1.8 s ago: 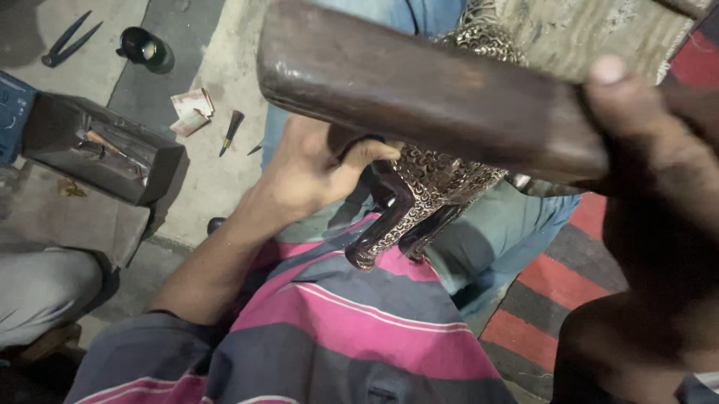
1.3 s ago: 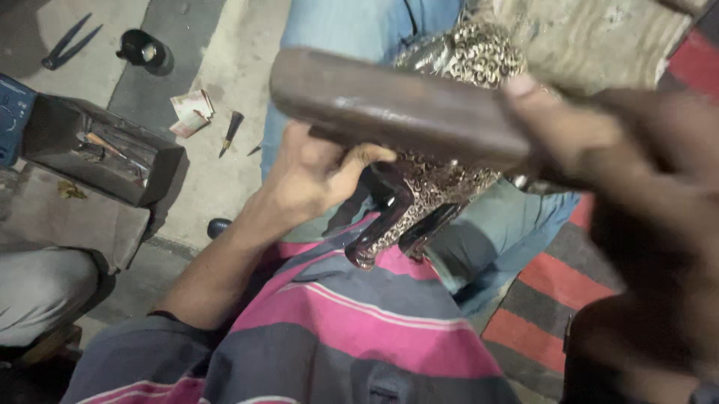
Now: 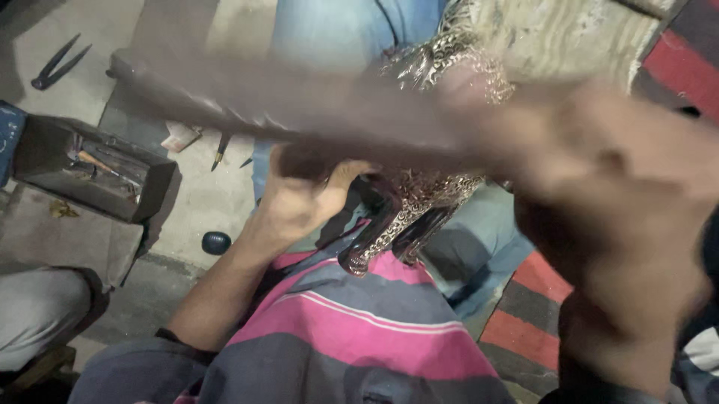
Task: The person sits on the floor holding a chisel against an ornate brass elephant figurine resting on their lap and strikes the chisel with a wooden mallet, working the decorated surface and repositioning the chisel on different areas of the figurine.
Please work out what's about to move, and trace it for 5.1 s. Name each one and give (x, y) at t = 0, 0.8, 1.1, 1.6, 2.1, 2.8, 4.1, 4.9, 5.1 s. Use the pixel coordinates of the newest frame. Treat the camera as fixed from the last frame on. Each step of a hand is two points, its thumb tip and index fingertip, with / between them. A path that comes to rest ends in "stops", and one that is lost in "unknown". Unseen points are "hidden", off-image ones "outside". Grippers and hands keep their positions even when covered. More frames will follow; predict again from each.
dark wooden mallet: (326, 112) (380, 128) (341, 112) (355, 112) (376, 142) (343, 160) (359, 169) (358, 171) (348, 177)
small metal chisel: hidden (329, 178) (330, 177) (331, 176) (328, 187) hidden (332, 197) (329, 201) (331, 204)
left hand: (359, 161)/(360, 140) (368, 160)/(366, 145) (366, 172)/(366, 157) (368, 160)/(359, 146) (359, 161)/(357, 153) (344, 182)/(353, 162) (349, 180)/(353, 167) (345, 176)/(351, 166) (349, 188)/(354, 179)
right hand: (515, 157)/(441, 92) (523, 182)/(459, 116) (526, 177)/(494, 103) (548, 179)/(520, 120) (534, 188)/(467, 133) (477, 183)/(422, 90) (501, 198)/(439, 123) (469, 184)/(386, 124) (488, 205)/(412, 155)

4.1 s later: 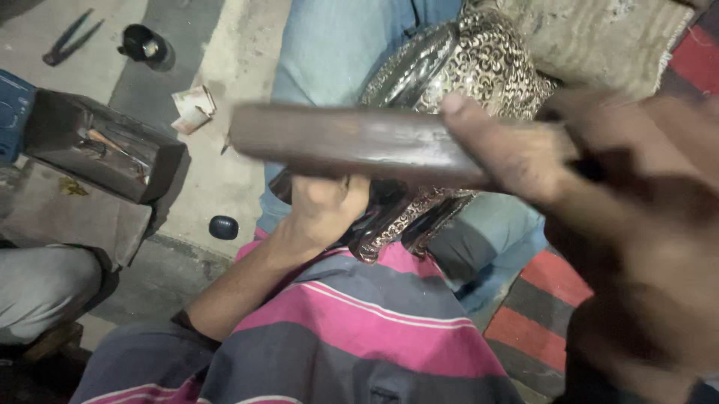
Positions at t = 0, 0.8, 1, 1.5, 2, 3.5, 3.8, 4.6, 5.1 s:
dark wooden mallet: (382, 146) (384, 146) (372, 152) (382, 138) (360, 155) (382, 166) (355, 155) (369, 159) (377, 173)
left hand: (363, 164)/(369, 151) (360, 160)/(366, 150) (362, 174)/(368, 164) (368, 154)/(367, 146) (368, 180)/(373, 168) (371, 175)/(375, 163) (364, 169)/(371, 162) (360, 182)/(369, 175) (363, 182)/(368, 172)
right hand: (532, 181)/(474, 96) (500, 164)/(420, 92) (519, 187)/(445, 128) (547, 153)/(483, 126) (467, 138)/(489, 62) (488, 175)/(430, 118) (508, 160)/(440, 113) (485, 140)/(415, 104) (487, 188)/(446, 152)

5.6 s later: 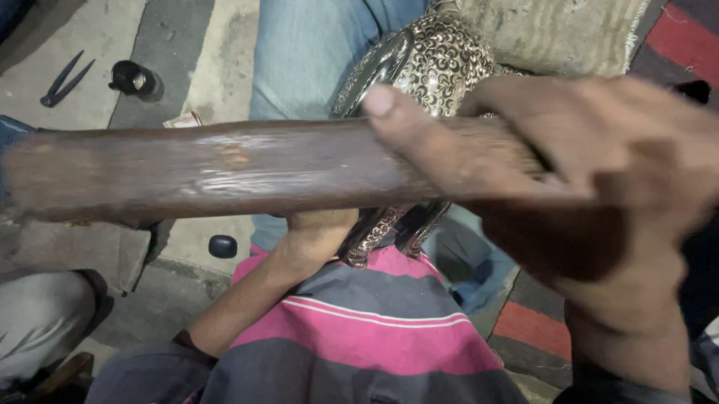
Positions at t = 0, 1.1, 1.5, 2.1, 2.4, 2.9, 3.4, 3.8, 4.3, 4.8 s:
dark wooden mallet: (275, 168) (275, 182) (305, 186) (338, 225) (339, 216) (573, 138) (297, 206) (304, 202) (329, 249) (346, 230)
left hand: (347, 187)/(349, 160) (365, 188)/(361, 167) (369, 201)/(363, 169) (383, 209)/(371, 174) (364, 204)/(357, 180) (363, 195)/(355, 191) (336, 218)/(336, 205) (344, 223)/(336, 195) (351, 247)/(351, 218) (351, 241)/(350, 212)
right hand: (416, 130)/(366, 94) (443, 130)/(356, 90) (488, 177)/(414, 155) (448, 200)/(389, 156) (475, 207)/(409, 185) (499, 198)/(546, 155) (432, 253)/(429, 217) (443, 249)/(452, 206) (439, 269)/(431, 210) (427, 242)/(415, 193)

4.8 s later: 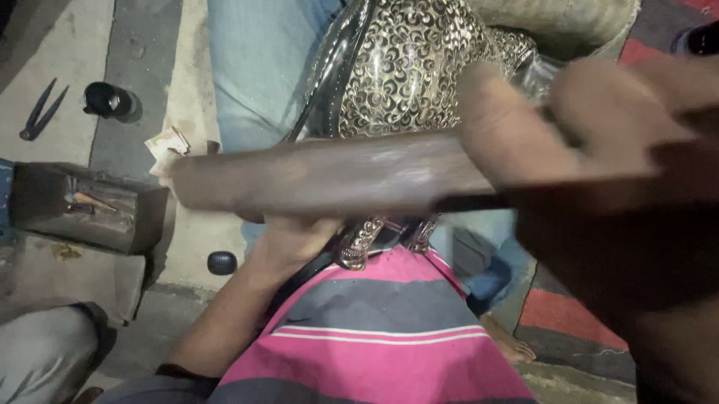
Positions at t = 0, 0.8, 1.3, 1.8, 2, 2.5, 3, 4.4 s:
dark wooden mallet: (348, 176) (278, 311) (293, 197) (282, 196) (283, 206) (338, 190) (354, 215) (515, 168)
small metal chisel: hidden (331, 186) hidden hidden hidden hidden hidden (327, 112)
left hand: (363, 216)/(357, 176) (367, 207)/(361, 155) (351, 220)/(349, 182) (359, 197)/(357, 164) (356, 202)/(349, 164) (351, 209)/(351, 185) (350, 222)/(352, 191) (332, 153)/(316, 106)
right hand: (485, 179)/(461, 84) (516, 180)/(480, 80) (529, 177)/(496, 75) (511, 179)/(479, 112) (514, 206)/(490, 141) (534, 205)/(508, 129) (515, 245)/(470, 131) (466, 192)/(499, 177)

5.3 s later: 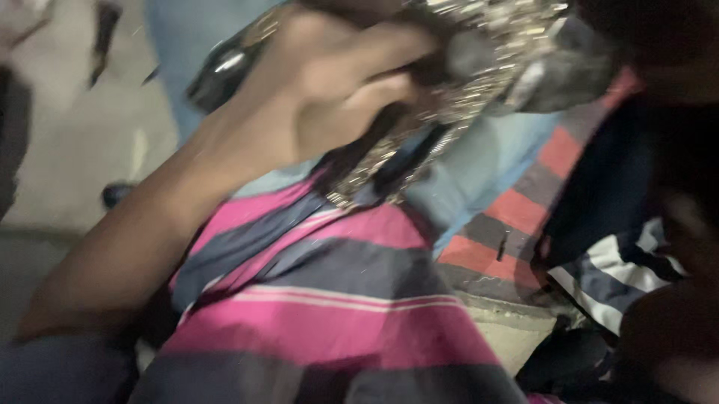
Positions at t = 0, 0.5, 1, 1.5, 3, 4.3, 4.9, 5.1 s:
dark wooden mallet: (503, 74) outside (488, 50) (436, 29) (511, 13) (588, 23) (494, 65) (494, 46)
small metal chisel: (452, 58) hidden hidden hidden (402, 78) (408, 84) hidden hidden
left hand: (408, 92)/(418, 51) (353, 88)/(371, 62) (361, 89)/(382, 62) (382, 89)/(401, 78) (370, 89)/(394, 88) (386, 107)/(409, 89) (390, 104)/(411, 89) (394, 107)/(415, 92)

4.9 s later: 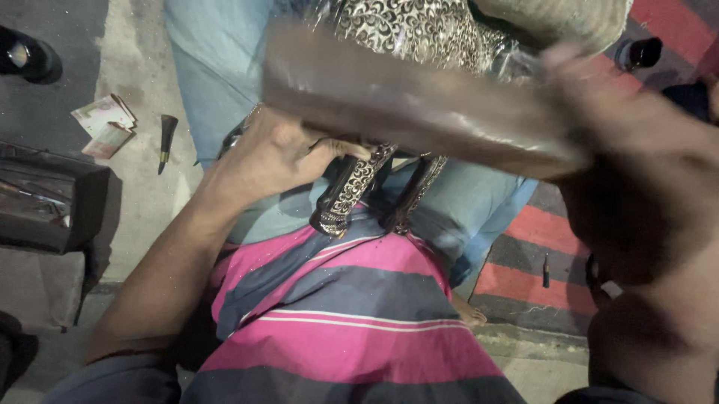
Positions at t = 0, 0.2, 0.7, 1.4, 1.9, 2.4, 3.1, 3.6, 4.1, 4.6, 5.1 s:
dark wooden mallet: (421, 107) (416, 94) (413, 83) (500, 66) (459, 76) (405, 99) (487, 81) (376, 115) (373, 112) (398, 93) (453, 75)
left hand: (352, 149)/(364, 136) (355, 150)/(368, 137) (358, 149)/(368, 132) (362, 159)/(370, 130) (359, 154)/(367, 129) (359, 160)/(370, 144) (365, 157)/(367, 134) (353, 159)/(357, 148) (353, 164)/(361, 144) (360, 163)/(366, 130) (354, 167)/(362, 142)
right hand: (567, 150)/(534, 91) (561, 151)/(532, 101) (542, 151)/(555, 88) (522, 162)/(499, 109) (562, 164)/(611, 95) (535, 166)/(514, 110) (516, 147)/(539, 63) (531, 171)/(533, 126) (525, 175)/(509, 123) (523, 149)/(519, 97) (517, 163)/(487, 126)

